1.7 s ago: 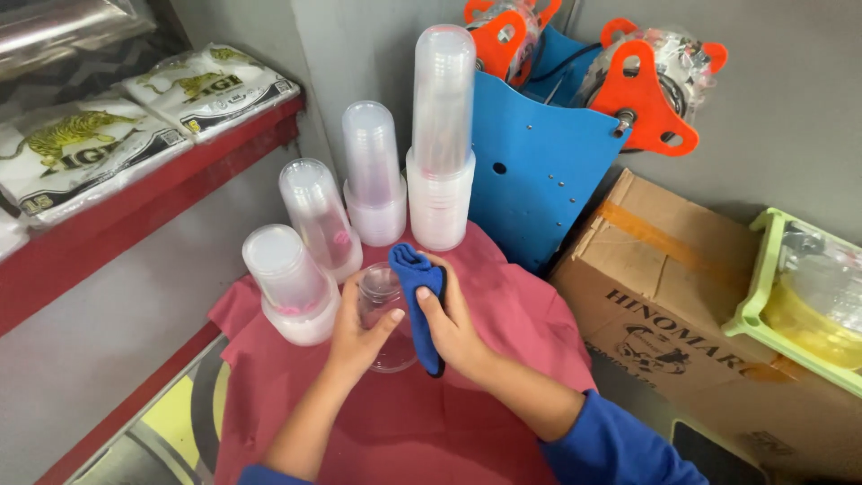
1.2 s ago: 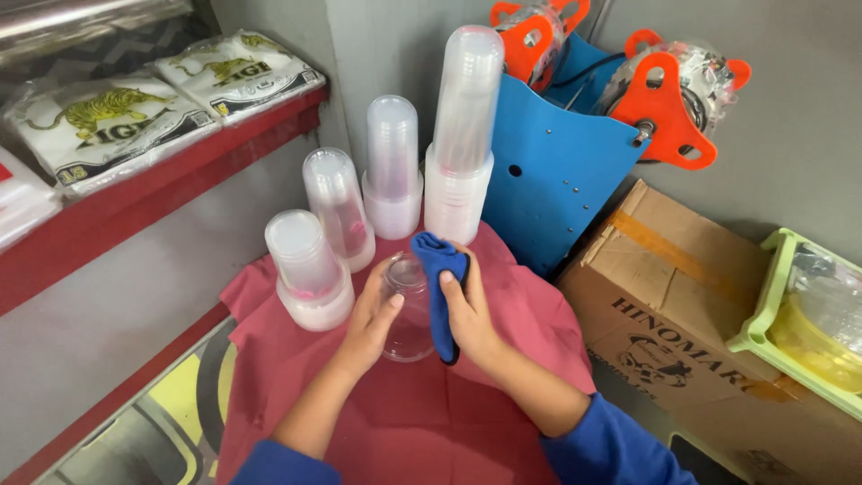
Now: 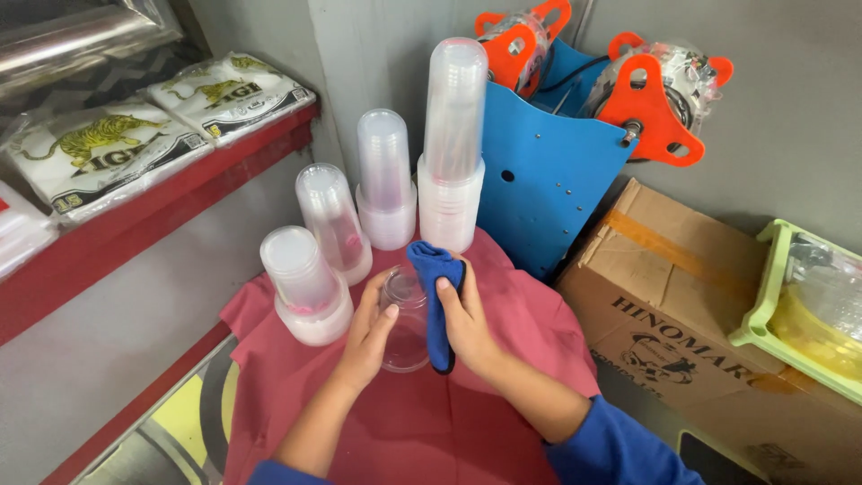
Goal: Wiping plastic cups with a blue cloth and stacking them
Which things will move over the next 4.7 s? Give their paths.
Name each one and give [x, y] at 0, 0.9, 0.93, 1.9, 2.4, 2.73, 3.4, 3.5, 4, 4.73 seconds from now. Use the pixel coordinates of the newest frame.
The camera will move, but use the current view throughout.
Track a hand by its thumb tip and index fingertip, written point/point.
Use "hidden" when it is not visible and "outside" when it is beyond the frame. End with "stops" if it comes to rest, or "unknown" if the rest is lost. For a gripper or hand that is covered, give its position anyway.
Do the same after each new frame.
clear plastic cup: [404, 319] [412, 319] [413, 319] [413, 322] [407, 315] [409, 327] [403, 327] [400, 330] [401, 339] [397, 327]
blue cloth: [438, 296] [443, 291] [445, 290] [420, 283] [426, 292] [413, 287] [406, 293] [403, 295] [395, 305] [400, 295]
left hand: [395, 305]/[396, 268] [414, 311]/[401, 271] [417, 312]/[402, 271] [419, 307]/[402, 266] [430, 328]/[394, 273] [422, 330]/[405, 272] stops
right hand: [441, 276]/[443, 246] [448, 272]/[451, 243] [449, 272]/[452, 243] [417, 306]/[417, 270] [428, 288]/[425, 259] [412, 310]/[410, 272] [405, 310]/[403, 274] [404, 312]/[401, 276] [390, 333]/[385, 294] [403, 311]/[401, 275]

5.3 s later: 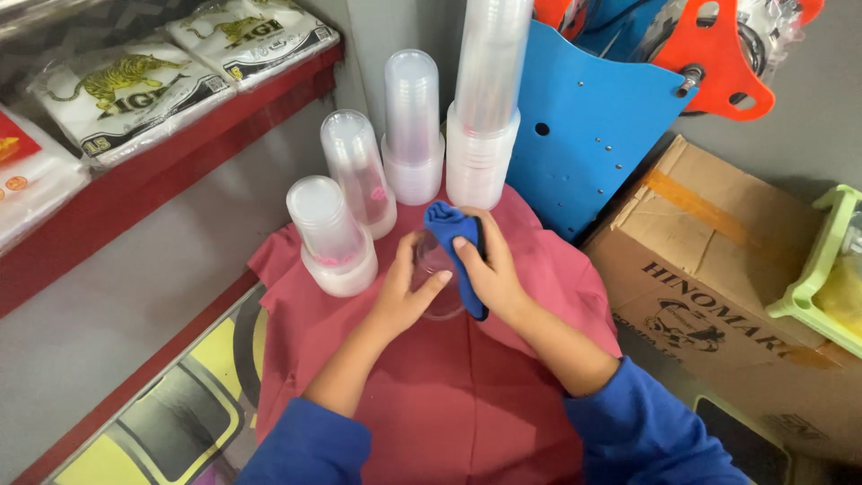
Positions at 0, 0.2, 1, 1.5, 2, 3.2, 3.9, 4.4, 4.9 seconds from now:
clear plastic cup: [438, 272] [436, 285] [432, 291] [439, 273] [433, 280] [434, 279] [418, 240] [447, 264] [436, 243]
blue cloth: [459, 248] [439, 247] [434, 252] [464, 251] [435, 243] [450, 247] [474, 257] [481, 273] [473, 260]
left hand: [448, 272]/[430, 232] [449, 280]/[431, 236] [444, 284]/[427, 235] [443, 274]/[428, 233] [447, 280]/[423, 240] [449, 280]/[422, 249] [438, 276]/[375, 221] [456, 308]/[415, 209] [460, 285]/[415, 223]
right hand: [456, 235]/[453, 209] [432, 270]/[428, 234] [426, 277]/[421, 240] [457, 224]/[452, 211] [432, 260]/[431, 225] [441, 242]/[445, 210] [478, 210]/[474, 201] [458, 231]/[449, 230] [464, 232]/[468, 209]

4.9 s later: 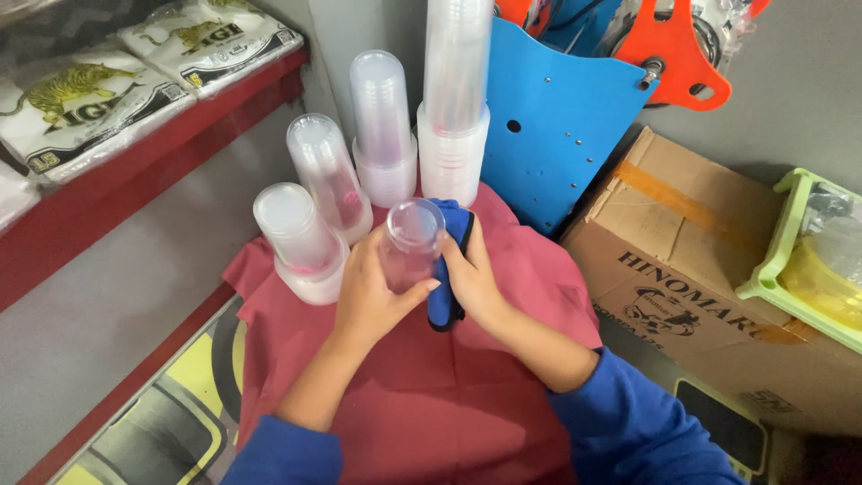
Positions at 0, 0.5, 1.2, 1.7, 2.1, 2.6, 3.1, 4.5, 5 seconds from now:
clear plastic cup: [412, 244] [423, 263] [398, 257] [399, 257] [423, 267] [402, 259] [428, 269] [409, 263] [433, 275]
blue cloth: [451, 260] [461, 249] [438, 248] [436, 247] [455, 245] [435, 246] [457, 244] [441, 245] [461, 244]
left hand: [439, 285]/[390, 225] [437, 299]/[421, 253] [403, 261]/[373, 221] [402, 252]/[385, 220] [429, 278]/[407, 232] [400, 256]/[392, 228] [433, 280]/[413, 236] [419, 267]/[397, 234] [444, 291]/[416, 243]
right hand: [440, 232]/[444, 209] [461, 224]/[464, 194] [431, 252]/[451, 203] [430, 247]/[445, 203] [453, 228]/[468, 194] [425, 253]/[444, 209] [454, 220]/[467, 194] [438, 247]/[453, 206] [454, 220]/[460, 195]

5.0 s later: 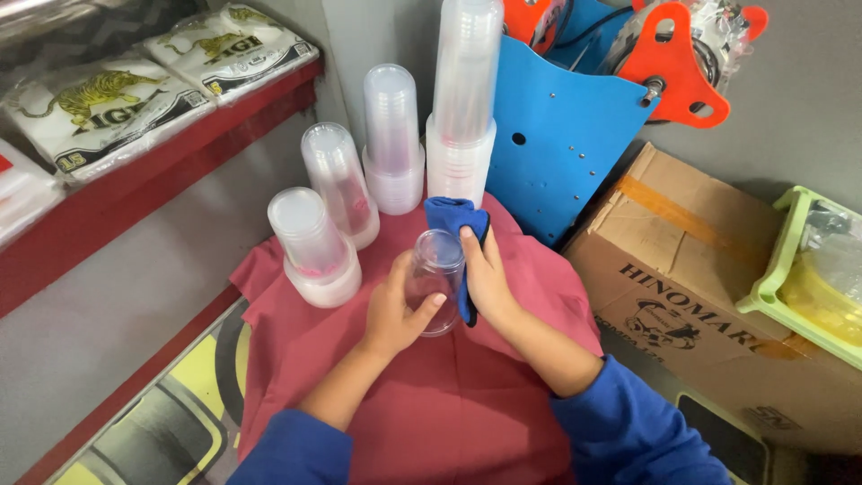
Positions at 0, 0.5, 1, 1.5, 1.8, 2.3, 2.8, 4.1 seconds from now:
clear plastic cup: [435, 280] [425, 272] [434, 290] [417, 272] [432, 273] [419, 281] [433, 282] [420, 287]
left hand: [445, 296]/[419, 249] [434, 286]/[409, 243] [445, 298]/[430, 253] [436, 277]/[408, 246] [412, 268]/[417, 245] [442, 283]/[416, 252] [433, 278]/[415, 246] [450, 291]/[419, 242]

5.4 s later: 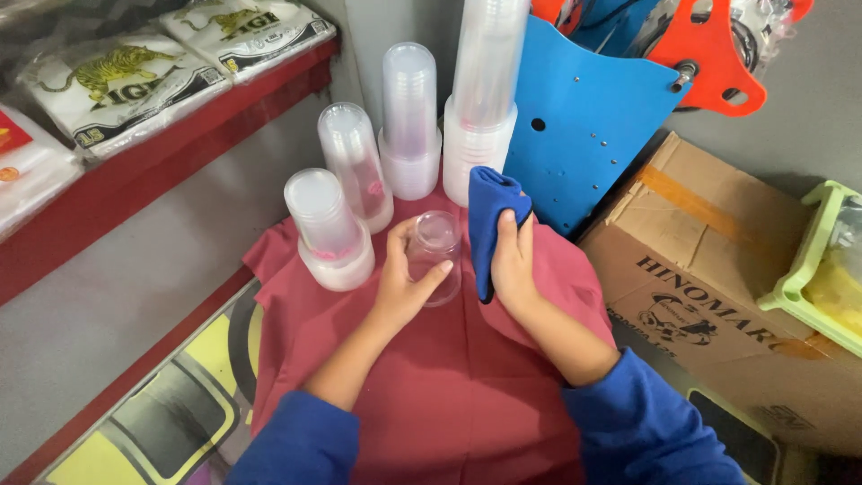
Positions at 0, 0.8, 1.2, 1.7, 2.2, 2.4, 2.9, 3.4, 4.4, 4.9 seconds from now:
clear plastic cup: [435, 256] [436, 278] [437, 272] [436, 277] [438, 263] [412, 244] [436, 256] [430, 248] [441, 248] [429, 240]
blue cloth: [492, 222] [435, 239] [447, 237] [432, 234] [471, 241] [473, 236] [468, 271] [464, 264] stops
left hand: [450, 264]/[417, 217] [453, 286]/[428, 238] [454, 277]/[425, 230] [454, 280]/[428, 234] [449, 276]/[429, 221] [426, 256]/[376, 210] [458, 290]/[396, 218] [458, 275]/[404, 223] [455, 284]/[415, 216] [456, 277]/[407, 223]
right hand: [505, 207]/[511, 184] [432, 260]/[429, 224] [443, 243]/[447, 210] [428, 257]/[428, 219] [462, 208]/[459, 220] [477, 202]/[470, 198] [453, 215]/[446, 235] [459, 206]/[455, 233] [457, 208]/[445, 228] [452, 213]/[443, 231]

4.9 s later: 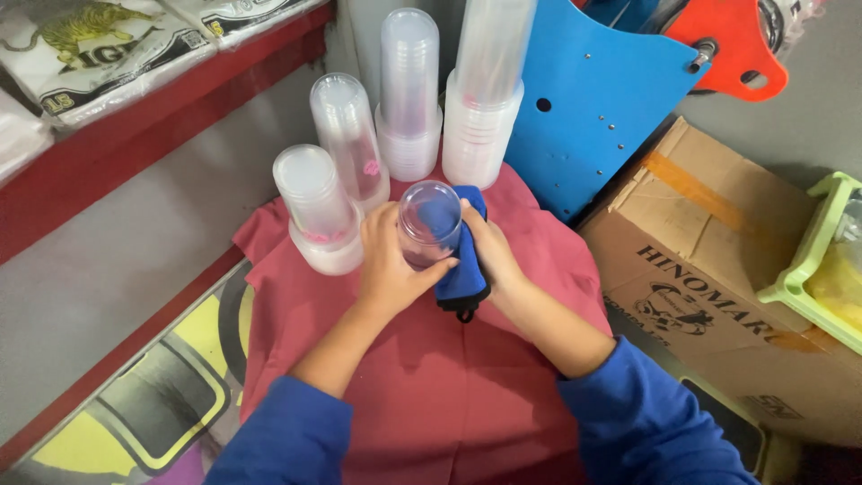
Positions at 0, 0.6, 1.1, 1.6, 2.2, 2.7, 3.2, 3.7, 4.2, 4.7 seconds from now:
clear plastic cup: [428, 224] [449, 234] [447, 222] [434, 231] [456, 240] [438, 233] [441, 237] [419, 220] [443, 235] [459, 230]
blue cloth: [462, 252] [486, 233] [474, 243] [464, 253] [488, 221] [467, 253] [476, 241] [473, 243] [465, 253] [479, 243]
left hand: [456, 264]/[405, 205] [449, 265]/[426, 213] [451, 266]/[416, 199] [456, 255]/[405, 203] [452, 270]/[429, 209] [465, 280]/[414, 210] [453, 268]/[423, 211] [455, 267]/[412, 213] [472, 265]/[416, 217] [464, 265]/[429, 220]
right hand: [453, 196]/[443, 215] [485, 183]/[477, 196] [480, 189]/[466, 204] [461, 195]/[451, 209] [492, 180]/[479, 195] [455, 196]/[444, 209] [480, 190]/[471, 204] [466, 197]/[459, 203] [458, 192]/[443, 204] [471, 202]/[466, 207]

